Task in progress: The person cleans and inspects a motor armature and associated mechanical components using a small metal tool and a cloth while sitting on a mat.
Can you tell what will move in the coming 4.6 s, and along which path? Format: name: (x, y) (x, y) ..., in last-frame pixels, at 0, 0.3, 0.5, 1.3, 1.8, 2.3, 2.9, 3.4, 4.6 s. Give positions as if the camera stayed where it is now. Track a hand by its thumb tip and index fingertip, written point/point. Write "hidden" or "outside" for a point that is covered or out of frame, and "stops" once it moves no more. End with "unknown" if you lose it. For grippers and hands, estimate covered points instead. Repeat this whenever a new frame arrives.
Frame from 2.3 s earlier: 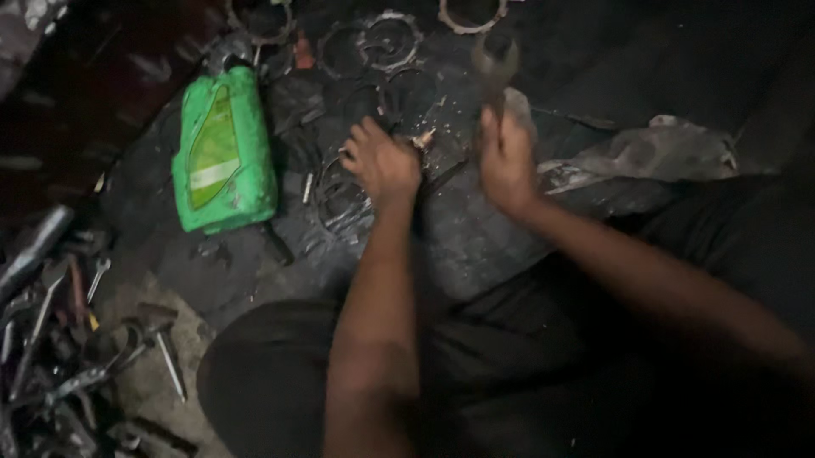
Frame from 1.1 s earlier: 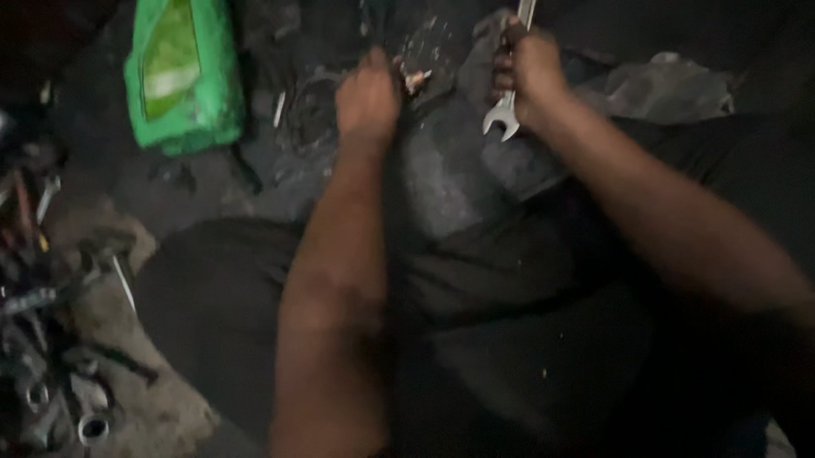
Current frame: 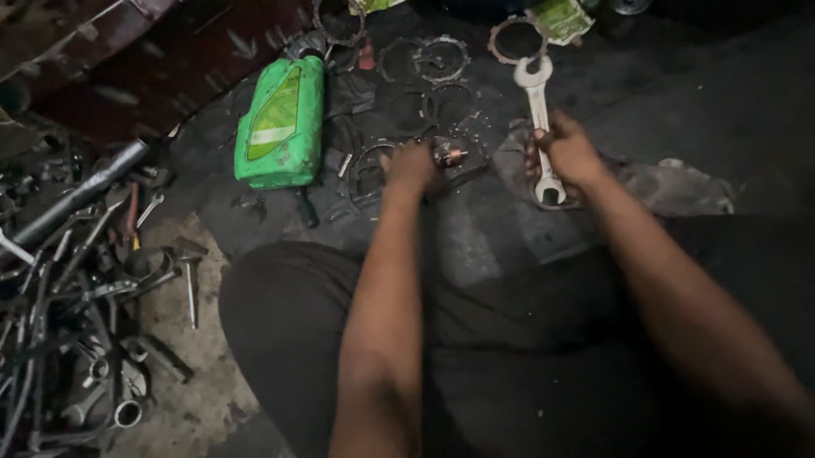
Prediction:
large double open-ended wrench: (541, 130) (516, 132) (515, 136) (491, 152) (501, 143) (543, 108) (501, 142) (494, 155) (547, 104)
motor armature with copper commutator: (438, 160) (451, 147) (454, 147) (453, 151) (454, 151) (453, 141) (453, 142) (453, 148) (451, 150)
left hand: (432, 166)/(429, 137) (458, 175)/(440, 132) (466, 167)/(437, 123) (458, 166)/(440, 140) (459, 162)/(446, 131) (457, 157)/(444, 133) (464, 164)/(441, 126) (461, 165)/(441, 134) (450, 148)/(438, 143)
right hand: (537, 134)/(531, 125) (512, 132)/(509, 133) (507, 137)/(504, 137) (487, 166)/(483, 154) (502, 145)/(505, 144) (535, 84)/(525, 104) (498, 136)/(503, 150) (503, 129)/(499, 142) (540, 94)/(540, 112)

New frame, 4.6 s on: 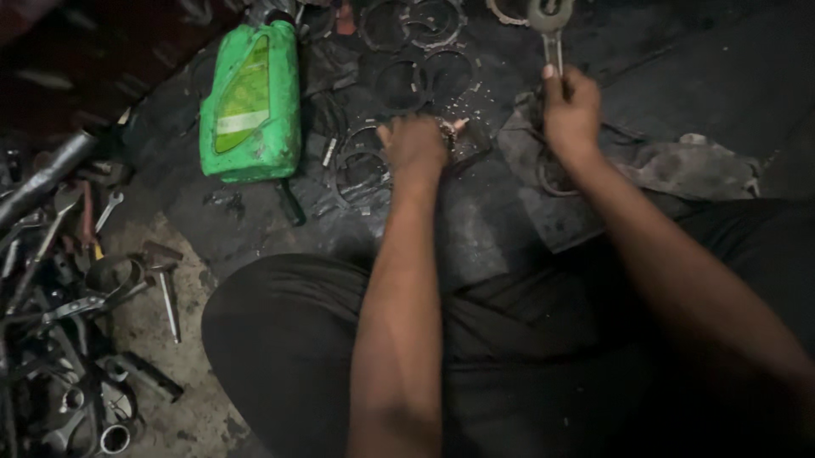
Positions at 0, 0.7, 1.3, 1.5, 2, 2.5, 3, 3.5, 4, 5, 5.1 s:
large double open-ended wrench: (554, 76) (521, 114) (518, 121) (508, 123) (508, 120) (493, 128) (527, 119) (614, 64) (572, 91) (540, 114) (538, 113)
motor armature with copper commutator: (443, 134) (435, 128) (435, 121) (438, 120) (441, 117) (438, 120) (438, 128) (438, 112) (441, 75) (421, 102) (420, 101)
left hand: (443, 133)/(428, 125) (445, 135)/(428, 118) (432, 144)/(417, 98) (438, 143)/(419, 111) (460, 142)/(429, 103) (451, 141)/(431, 116) (440, 150)/(428, 125) (452, 132)/(426, 97) (459, 87)/(449, 64) (389, 88)/(418, 73) (389, 88)/(418, 76)
right hand: (547, 66)/(546, 86) (508, 104)/(505, 118) (506, 112)/(507, 117) (500, 121)/(501, 125) (499, 114)/(507, 132) (490, 125)/(499, 137) (522, 99)/(510, 113) (626, 38)/(598, 67) (581, 60)/(559, 90) (528, 99)/(521, 104) (529, 99)/(520, 105)

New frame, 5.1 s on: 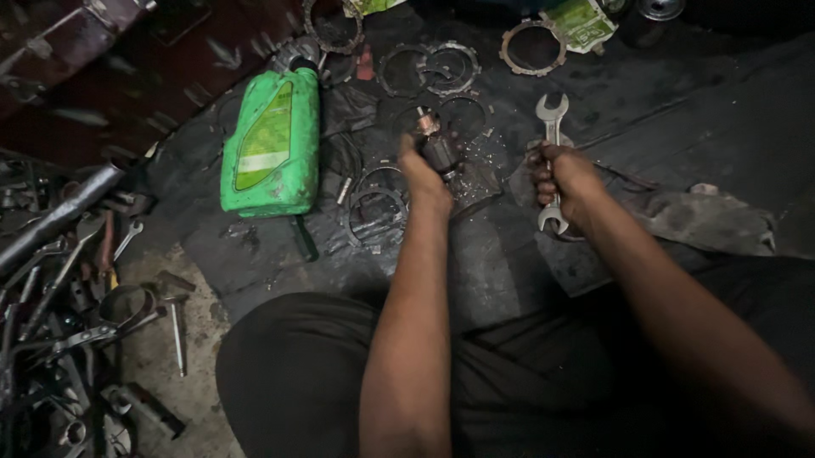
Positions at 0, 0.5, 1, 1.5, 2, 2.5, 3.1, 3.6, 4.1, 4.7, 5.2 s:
large double open-ended wrench: (551, 163) (555, 162) (552, 166) (518, 166) (495, 184) (513, 173) (494, 184) (531, 137) (493, 174) (508, 179) (537, 164)
motor armature with copper commutator: (437, 148) (453, 146) (449, 177) (456, 178) (452, 177) (450, 175) (449, 169) (447, 175) (449, 174) (451, 184) (455, 175)
left hand: (408, 134)/(436, 125) (426, 127)/(449, 123) (466, 174)/(440, 164) (456, 155)/(439, 159) (435, 153)/(413, 130) (440, 163)/(407, 137) (451, 156)/(406, 136) (461, 170)/(404, 144) (461, 163)/(409, 133) (457, 167)/(400, 135) (433, 145)/(397, 123)
right hand: (542, 149)/(534, 155) (543, 153)/(538, 159) (541, 156)/(538, 158) (516, 160)/(512, 173) (493, 186)/(493, 184) (512, 171)/(508, 176) (491, 180)/(498, 190) (514, 165)/(509, 177) (501, 165)/(496, 182) (498, 173)/(500, 183) (527, 152)/(524, 169)

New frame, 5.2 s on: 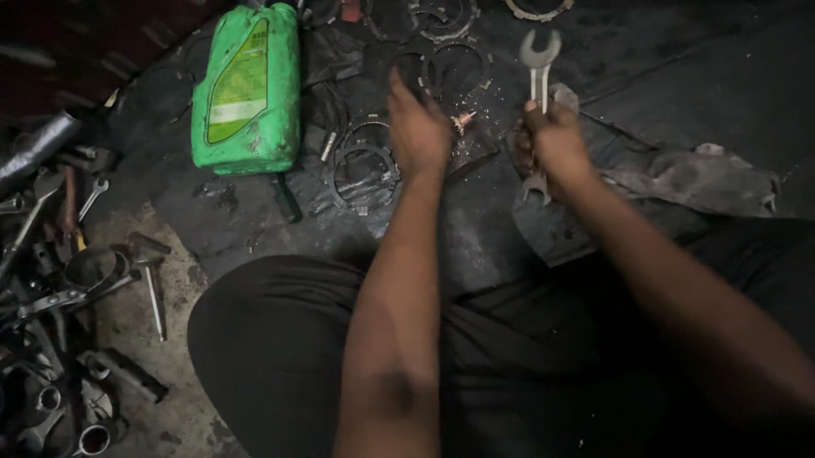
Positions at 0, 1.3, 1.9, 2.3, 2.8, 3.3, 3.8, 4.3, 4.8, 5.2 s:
large double open-ended wrench: (539, 116) (513, 113) (556, 97) (549, 120) (515, 123) (546, 114) (492, 133) (523, 113) (503, 158) (534, 113)
left hand: (426, 94)/(386, 68) (452, 107)/(431, 108) (418, 95)/(413, 107) (424, 102)/(419, 114) (430, 101)/(419, 107) (417, 104)/(410, 111) (413, 102)/(410, 117) (406, 86)/(395, 91) (420, 105)/(385, 85) (423, 99)/(396, 83)
right hand: (528, 102)/(524, 122) (501, 107)/(492, 119) (547, 106)/(532, 117) (526, 118)/(519, 134) (513, 124)/(507, 126) (513, 119)/(510, 131) (486, 130)/(494, 141) (517, 105)/(512, 122) (500, 154)/(501, 155) (524, 101)/(523, 123)

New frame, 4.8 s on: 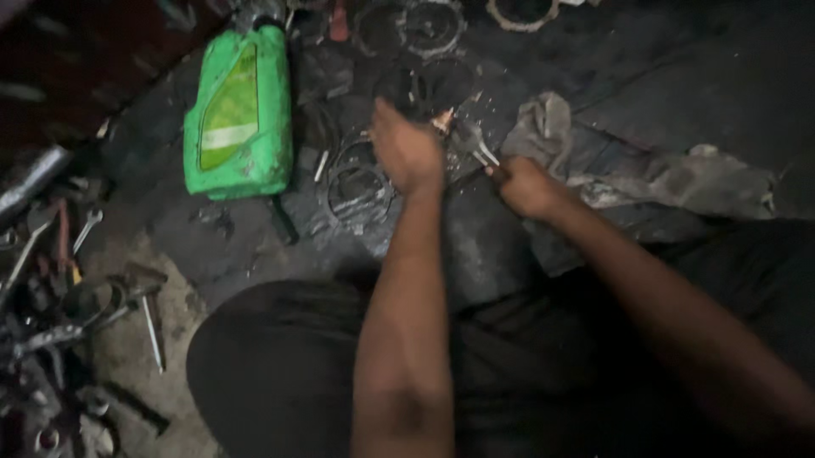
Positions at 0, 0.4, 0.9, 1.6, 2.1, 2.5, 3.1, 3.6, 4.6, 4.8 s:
large double open-ended wrench: (498, 169) (526, 126) (480, 162) (496, 154) (679, 107) (669, 128) (656, 133) stops
motor armature with copper commutator: (432, 131) (438, 137) (435, 134) (435, 142) (436, 139) (434, 148) (452, 168) (463, 139) (493, 124) (489, 127)
metal scissors with dark handles: (609, 136) (609, 136) (609, 136) (609, 136) (609, 136) (609, 136) (573, 122) (529, 115) (536, 130) (540, 142)
left hand: (412, 120)/(376, 103) (415, 114)/(387, 100) (423, 128)/(383, 103) (422, 125)/(381, 112) (409, 123)/(382, 109) (413, 122)/(391, 100) (457, 208)/(450, 160) (485, 154)/(460, 119) (507, 138)/(491, 111) (503, 138)/(484, 109)
right hand: (495, 164)/(496, 165) (516, 113)/(515, 134) (483, 162)/(483, 165) (491, 131)/(490, 133) (642, 101)/(651, 83) (601, 117)/(610, 113) (561, 91)/(559, 90) (520, 99)/(511, 101) (517, 108)/(527, 106) (517, 120)/(528, 117)

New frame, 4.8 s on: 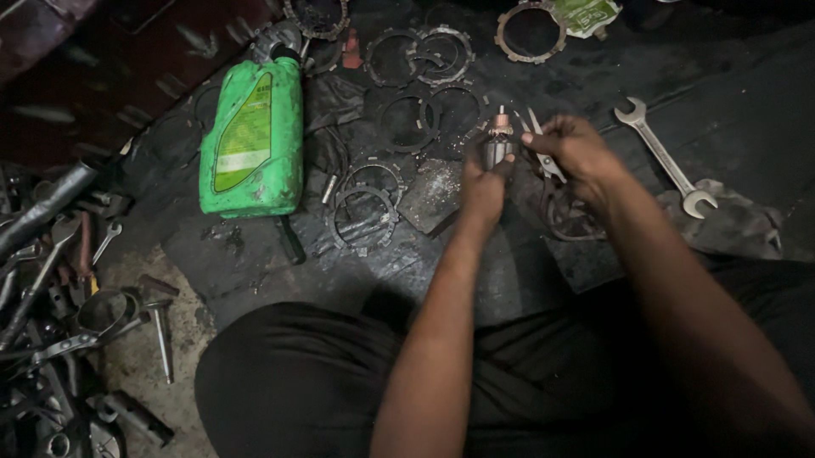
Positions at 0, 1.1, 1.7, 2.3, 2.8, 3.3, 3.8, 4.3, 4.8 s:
metal scissors with dark handles: (548, 163) (535, 171) (562, 133) (534, 129) (544, 133) (559, 143) (555, 138) (541, 133) (534, 133)
left hand: (511, 157)/(493, 129) (478, 142)/(477, 127) (474, 137)/(487, 137) (477, 129)/(478, 121) (476, 128)/(490, 135) (489, 125)/(487, 128) (487, 128)/(488, 143) (483, 124)/(481, 132) (468, 117)/(481, 124)
right hand: (525, 141)/(536, 138) (507, 146)/(521, 146) (531, 134)/(540, 120) (523, 135)/(527, 124) (527, 137)/(534, 125) (536, 148)/(532, 125) (532, 151)/(540, 152) (528, 145)/(535, 133) (518, 138)/(519, 125)

